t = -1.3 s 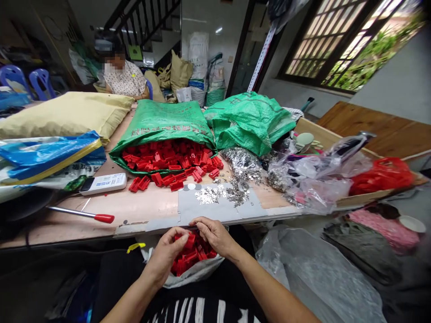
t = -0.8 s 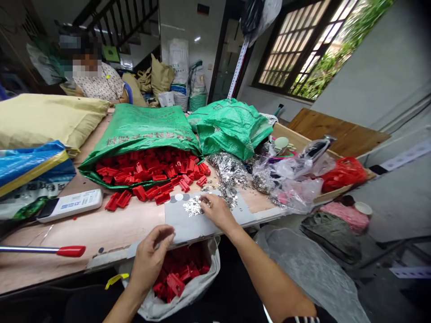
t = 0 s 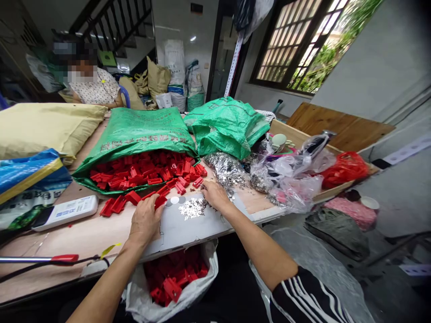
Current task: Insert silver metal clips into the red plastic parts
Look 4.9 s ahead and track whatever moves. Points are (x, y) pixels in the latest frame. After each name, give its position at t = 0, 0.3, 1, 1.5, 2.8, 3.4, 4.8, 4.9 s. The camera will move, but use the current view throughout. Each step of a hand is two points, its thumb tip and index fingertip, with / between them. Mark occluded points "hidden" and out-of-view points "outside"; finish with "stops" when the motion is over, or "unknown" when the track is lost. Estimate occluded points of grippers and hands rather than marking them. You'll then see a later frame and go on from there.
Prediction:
red plastic part: (160, 201) (163, 211) (171, 238) (173, 239) (176, 255) (181, 263) (184, 261) (185, 252)
small yellow-handled screwdriver: (209, 200) (212, 199) (214, 215) (211, 216) (190, 238) (194, 242) (199, 242) (201, 238)
left hand: (163, 204)/(160, 196) (167, 214)/(163, 209) (167, 236)/(169, 225) (168, 241)/(169, 231) (173, 250)/(180, 241) (179, 252)/(185, 250) (182, 248)/(186, 238) (180, 247)/(185, 238)
right hand: (202, 190)/(201, 188) (212, 199)/(209, 199) (215, 217)/(209, 212) (213, 217)/(210, 217) (190, 241)/(183, 240) (192, 248)/(185, 249) (191, 249)/(194, 247) (192, 244)/(196, 243)

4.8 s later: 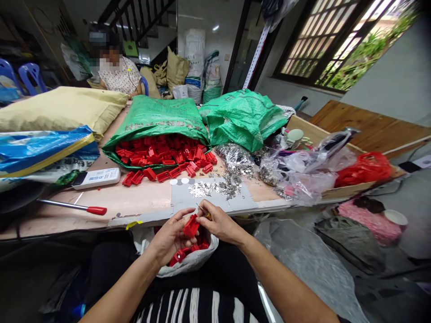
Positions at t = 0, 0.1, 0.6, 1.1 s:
left hand: (191, 215)/(195, 210) (190, 213)/(194, 210) (194, 228)/(195, 216) (194, 232)/(192, 220)
right hand: (198, 218)/(201, 217) (199, 215)/(203, 214) (198, 222)/(202, 214) (202, 227)/(202, 217)

